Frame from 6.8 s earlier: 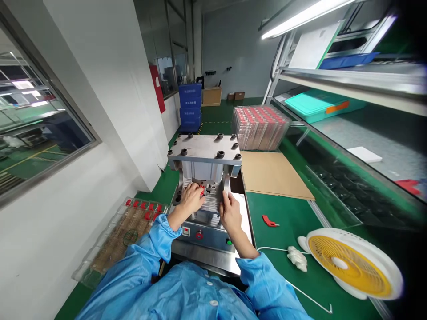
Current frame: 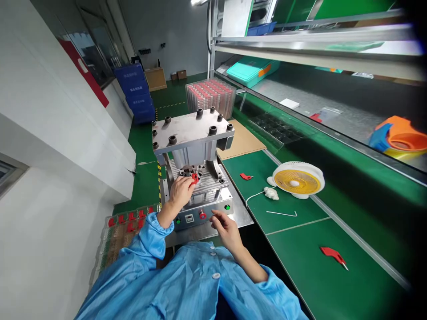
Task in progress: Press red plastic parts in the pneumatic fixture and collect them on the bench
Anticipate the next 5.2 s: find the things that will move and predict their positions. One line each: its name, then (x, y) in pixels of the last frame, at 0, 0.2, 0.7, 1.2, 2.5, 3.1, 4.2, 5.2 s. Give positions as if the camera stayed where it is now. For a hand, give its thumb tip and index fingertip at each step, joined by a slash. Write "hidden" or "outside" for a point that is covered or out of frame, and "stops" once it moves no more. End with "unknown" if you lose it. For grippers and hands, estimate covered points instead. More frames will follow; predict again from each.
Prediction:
red plastic part with metal pin: (195, 179) (195, 179) (193, 178) (190, 179) (191, 180) (192, 178) (189, 181) (195, 193)
left hand: (193, 184)/(195, 183) (194, 183)/(196, 183) (193, 181)/(193, 181) (192, 182)/(192, 181) (176, 224)/(167, 214) (195, 184)/(194, 179) (195, 185)/(192, 178) (198, 197)/(198, 196)
right hand: (212, 217)/(209, 212) (211, 217)/(208, 213) (225, 207)/(223, 206) (232, 207)/(230, 207) (229, 211)/(231, 207) (215, 176)/(216, 167) stops

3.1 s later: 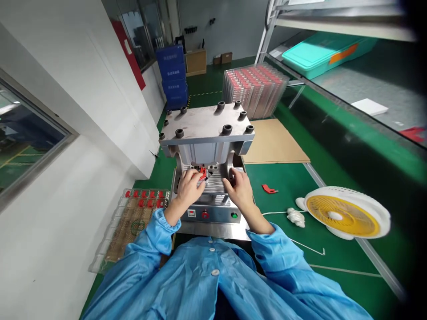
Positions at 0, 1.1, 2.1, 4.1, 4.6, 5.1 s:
red plastic part with metal pin: (202, 173) (198, 176) (199, 189) (136, 203) (134, 204) (132, 204)
left hand: (201, 181)/(202, 176) (203, 181)/(201, 174) (202, 194)/(201, 194) (136, 208)/(140, 207) (137, 211)/(138, 205) (137, 210)/(139, 209)

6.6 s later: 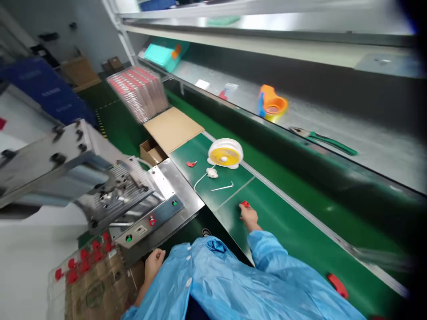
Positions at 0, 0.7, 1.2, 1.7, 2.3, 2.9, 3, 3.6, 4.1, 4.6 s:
red plastic part with metal pin: (245, 204) (119, 274) (70, 305) (68, 271) (114, 205) (115, 203) (116, 202) (117, 199) (113, 201) (113, 201)
left hand: (166, 249)/(165, 256) (134, 272)/(132, 271) (87, 295)/(81, 293) (84, 268)/(78, 262) (118, 209)/(121, 203) (117, 209)/(119, 203) (117, 208)/(119, 203) (119, 201)/(119, 200) (92, 230)/(87, 224) (135, 243)/(123, 238)
right hand: (240, 205)/(241, 210) (130, 279)/(137, 270) (144, 270)/(151, 265) (139, 263)/(143, 261) (160, 234)/(163, 232) (168, 224)/(170, 226) (168, 224)/(169, 225) (166, 225)/(168, 226) (177, 206)/(180, 204) (180, 204)/(184, 201)

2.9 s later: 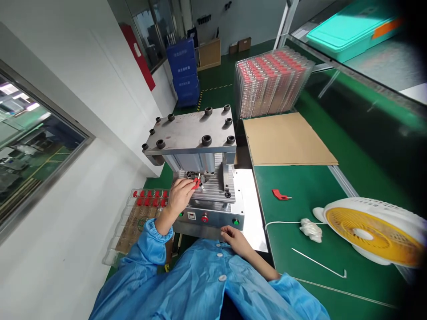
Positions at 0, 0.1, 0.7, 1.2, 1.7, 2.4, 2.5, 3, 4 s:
left hand: (194, 188)/(198, 184) (194, 187)/(197, 183) (198, 182)/(198, 181) (171, 188)/(170, 182) (182, 215)/(177, 203) (182, 191)/(184, 186) (194, 189)/(196, 184) (203, 186)/(201, 180) (202, 187)/(199, 180)
right hand: (221, 232)/(220, 233) (221, 231)/(220, 233) (218, 230)/(218, 232) (238, 223)/(241, 221) (239, 221)/(245, 221) (233, 187)/(241, 178) (224, 184)/(232, 172) (223, 182)/(229, 168) (222, 183)/(228, 169)

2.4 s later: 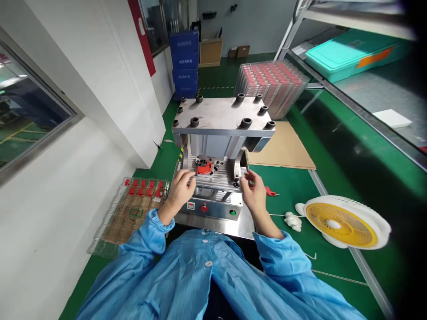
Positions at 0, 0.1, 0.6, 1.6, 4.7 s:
red plastic part with metal pin: (204, 168) (207, 169) (209, 169) (206, 170) (122, 183)
left hand: (192, 178)/(194, 173) (204, 177)/(206, 172) (210, 176)/(208, 169) (209, 177)/(206, 169) (161, 201)/(164, 197)
right hand: (241, 177)/(246, 171) (232, 174)/(239, 164) (230, 173)/(237, 160) (229, 174)/(235, 161) (243, 192)/(251, 186)

